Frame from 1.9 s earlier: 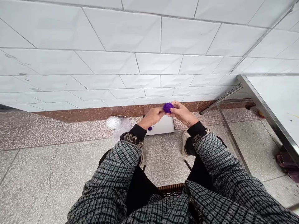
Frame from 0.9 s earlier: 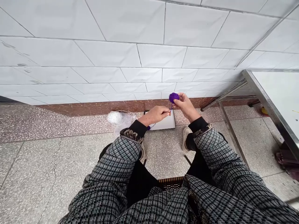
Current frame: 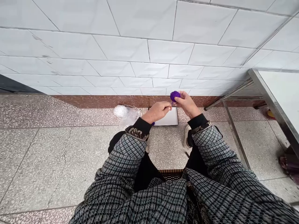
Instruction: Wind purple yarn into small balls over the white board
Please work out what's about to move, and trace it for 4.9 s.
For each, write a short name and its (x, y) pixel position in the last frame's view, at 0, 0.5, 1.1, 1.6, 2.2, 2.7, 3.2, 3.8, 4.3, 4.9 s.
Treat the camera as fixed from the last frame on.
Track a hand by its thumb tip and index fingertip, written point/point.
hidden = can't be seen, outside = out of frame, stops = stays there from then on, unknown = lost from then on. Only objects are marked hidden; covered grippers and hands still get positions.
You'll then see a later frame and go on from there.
large purple yarn ball: (175, 96) (170, 111) (172, 104) (172, 99) (168, 111) (173, 98) (176, 96) (177, 95) (170, 112) (172, 109)
left hand: (169, 107)/(169, 111) (164, 105)/(165, 108) (166, 108)/(168, 110) (165, 106)/(167, 109) (162, 104)/(165, 106) (169, 110)/(170, 113) (167, 107)/(167, 111) (167, 107)/(167, 110) (166, 105)/(167, 109) (169, 109)/(169, 112)
right hand: (172, 97)/(177, 94) (171, 113)/(168, 107) (168, 107)/(172, 103) (171, 102)/(172, 97) (168, 111)/(165, 108) (171, 101)/(175, 97) (176, 98)/(176, 95) (177, 98)/(177, 94) (171, 114)/(170, 108) (172, 112)/(172, 106)

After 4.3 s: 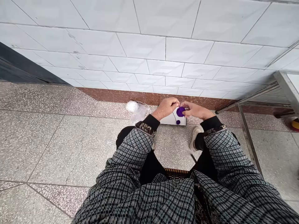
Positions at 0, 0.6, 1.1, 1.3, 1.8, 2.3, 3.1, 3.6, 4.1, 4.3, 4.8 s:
large purple yarn ball: (181, 111) (183, 108) (187, 97) (182, 112) (187, 98) (192, 93) (182, 110) (184, 101) (182, 108) (188, 95) (182, 107)
left hand: (178, 104)/(178, 108) (180, 108)/(180, 112) (182, 112)/(181, 116) (180, 109)/(179, 112) (184, 111)/(182, 114) (186, 100)/(185, 104) (178, 102)/(177, 105) (181, 110)/(180, 113) (176, 102)/(175, 105) (180, 107)/(178, 111) (176, 103)/(175, 107)
right hand: (181, 114)/(181, 108) (182, 112)/(183, 106) (186, 98)/(189, 96) (182, 114)/(182, 109) (186, 99)/(188, 97) (194, 94)/(192, 93) (183, 110)/(180, 105) (181, 102)/(185, 99) (183, 108)/(180, 103) (187, 98)/(187, 94) (183, 107)/(180, 103)

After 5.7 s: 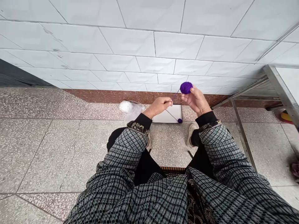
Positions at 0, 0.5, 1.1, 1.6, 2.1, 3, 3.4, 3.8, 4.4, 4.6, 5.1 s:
large purple yarn ball: (186, 88) (177, 103) (181, 95) (173, 108) (180, 94) (177, 99) (181, 94) (179, 93) (179, 99) (175, 107) (176, 103)
left hand: (171, 103)/(171, 107) (174, 110)/(174, 114) (175, 111)/(173, 115) (169, 102)/(170, 104) (174, 108)/(174, 111) (173, 107)/(173, 111) (171, 104)/(170, 107) (174, 109)/(174, 113) (172, 105)/(173, 108) (170, 102)/(169, 105) (173, 107)/(173, 110)
right hand: (187, 88)/(185, 87) (176, 106)/(178, 100) (179, 95)/(184, 92) (174, 111)/(170, 105) (176, 96)/(182, 92) (176, 102)/(178, 97) (181, 94)/(180, 92) (177, 92)/(182, 91) (177, 102)/(178, 96) (175, 108)/(173, 103) (175, 106)/(175, 101)

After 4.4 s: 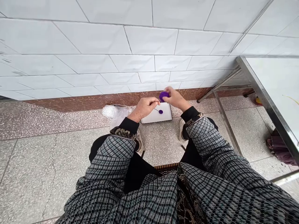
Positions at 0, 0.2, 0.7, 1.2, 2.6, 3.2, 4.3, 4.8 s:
large purple yarn ball: (164, 96) (160, 105) (162, 101) (166, 87) (164, 93) (161, 95) (158, 106) (163, 94)
left hand: (157, 103)/(159, 106) (154, 100)/(155, 104) (158, 106)/(159, 109) (160, 108)/(160, 111) (159, 107)/(158, 111) (159, 108)/(159, 111) (151, 98)/(154, 101) (159, 107)/(161, 110)
right hand: (162, 99)/(163, 94) (161, 106)/(158, 101) (160, 104)/(160, 98) (162, 88)/(165, 86) (162, 96)/(165, 91) (160, 97)/(162, 92) (159, 108)/(155, 103) (160, 96)/(165, 91)

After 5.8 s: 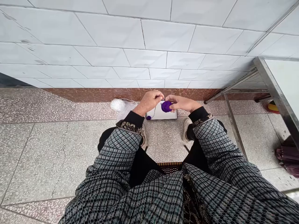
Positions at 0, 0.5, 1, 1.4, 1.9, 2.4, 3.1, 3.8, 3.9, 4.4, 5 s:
large purple yarn ball: (166, 106) (170, 101) (172, 91) (166, 107) (173, 94) (178, 84) (171, 94) (169, 99) (174, 89) (170, 99) (169, 103)
left hand: (161, 98)/(163, 101) (165, 101)/(166, 104) (167, 105)/(168, 108) (161, 97)/(163, 100) (168, 105)/(168, 108) (167, 104)/(167, 108) (163, 99)/(164, 102) (162, 97)/(163, 100) (164, 101)/(165, 104) (162, 98)/(163, 101) (162, 98)/(163, 101)
right hand: (168, 108)/(166, 101) (170, 105)/(170, 98) (170, 94)/(171, 87) (168, 109)/(166, 102) (170, 97)/(174, 92) (175, 85)/(178, 83) (172, 98)/(170, 89) (170, 102)/(168, 94) (172, 92)/(172, 88) (171, 103)/(169, 95) (171, 106)/(168, 98)

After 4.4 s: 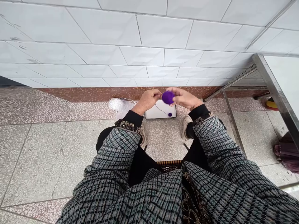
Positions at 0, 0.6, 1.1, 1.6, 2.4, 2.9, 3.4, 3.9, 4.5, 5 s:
large purple yarn ball: (168, 98) (167, 102) (166, 106) (175, 83) (175, 86) (178, 80) (167, 104) (166, 106) (167, 105) (170, 91)
left hand: (160, 96)/(161, 99) (161, 96)/(162, 100) (162, 100)/(163, 103) (166, 106)/(166, 109) (166, 104)/(167, 108) (163, 102)/(164, 105) (161, 97)/(161, 101) (163, 100)/(164, 103) (163, 102)/(163, 106) (166, 107)/(165, 111)
right hand: (169, 101)/(167, 93) (169, 105)/(166, 96) (168, 108)/(166, 101) (173, 84)/(176, 82) (170, 87)/(175, 83) (174, 83)/(175, 80) (169, 107)/(165, 100) (167, 108)/(166, 101) (167, 107)/(166, 100) (168, 92)/(173, 88)

